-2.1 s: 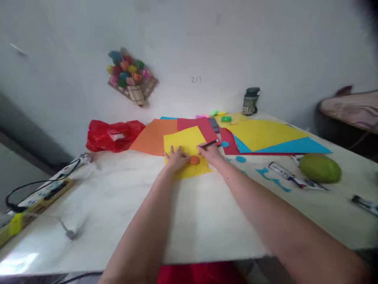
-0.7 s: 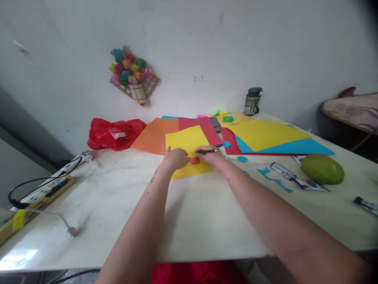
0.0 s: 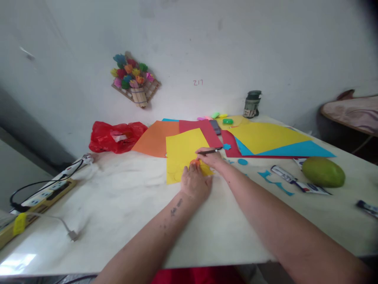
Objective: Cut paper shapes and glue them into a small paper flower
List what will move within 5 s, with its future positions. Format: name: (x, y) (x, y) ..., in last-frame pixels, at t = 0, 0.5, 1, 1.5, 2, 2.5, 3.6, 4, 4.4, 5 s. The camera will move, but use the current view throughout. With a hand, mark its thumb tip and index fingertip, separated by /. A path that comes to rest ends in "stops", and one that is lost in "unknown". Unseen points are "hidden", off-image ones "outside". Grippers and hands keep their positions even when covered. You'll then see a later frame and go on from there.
black pen: (211, 151) (199, 145) (195, 144) stops
right hand: (199, 153)/(195, 153) (190, 156)/(191, 158) (190, 157)/(191, 159) (189, 157)/(191, 160) (188, 158)/(191, 160) (189, 158)/(191, 160) (189, 158)/(191, 160) (189, 156)/(191, 158) (189, 157)/(192, 160) (189, 158)/(192, 161)

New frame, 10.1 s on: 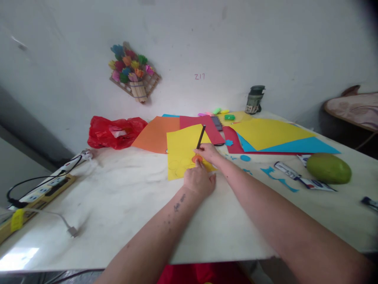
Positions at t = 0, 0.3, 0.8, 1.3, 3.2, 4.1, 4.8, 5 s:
black pen: (201, 139) (201, 139) (202, 138) (203, 138) (218, 142) (219, 144) (218, 148) (218, 148)
small orange disc: (197, 159) (196, 159) (197, 159) (197, 159) (192, 151) (207, 154) stops
left hand: (214, 174)/(201, 161) (214, 175)/(202, 162) (214, 175)/(202, 162) (214, 175)/(202, 161) (194, 151)/(188, 157) (172, 151)/(170, 149) stops
right hand: (194, 150)/(199, 154) (194, 150)/(199, 155) (195, 150)/(200, 154) (197, 150)/(201, 153) (203, 143)/(202, 140) (209, 150)/(208, 148) (211, 154)/(208, 151) (211, 153)/(208, 151)

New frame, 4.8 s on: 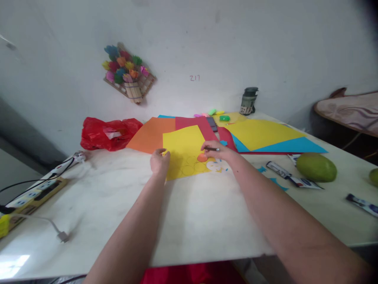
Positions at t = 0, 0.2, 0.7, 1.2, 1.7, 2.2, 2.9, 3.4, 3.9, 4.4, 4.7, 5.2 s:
black pen: (212, 149) (212, 149) (212, 149) (211, 150) (213, 147) (211, 145) (213, 146) (215, 141) (209, 138) (211, 140) (206, 141) (204, 141)
left hand: (168, 153)/(165, 151) (168, 152)/(165, 151) (172, 152)/(170, 150) (209, 167)/(206, 157) (211, 170)/(206, 159) stops
right hand: (206, 154)/(203, 152) (206, 154)/(202, 152) (206, 154)/(203, 151) (206, 155)/(202, 151) (208, 150)/(206, 148) (203, 148)/(201, 149) (203, 149)/(201, 149) (204, 144)/(203, 144) (197, 145)/(198, 151) (199, 150)/(201, 154) (198, 151)/(200, 155) (197, 153)/(199, 156)

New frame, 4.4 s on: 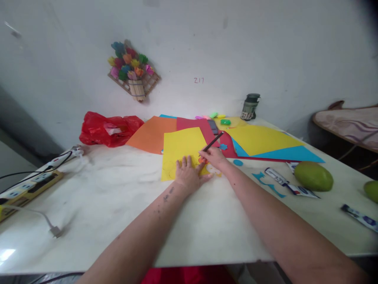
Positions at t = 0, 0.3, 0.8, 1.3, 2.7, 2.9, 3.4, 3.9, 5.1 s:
black pen: (211, 143) (207, 143) stops

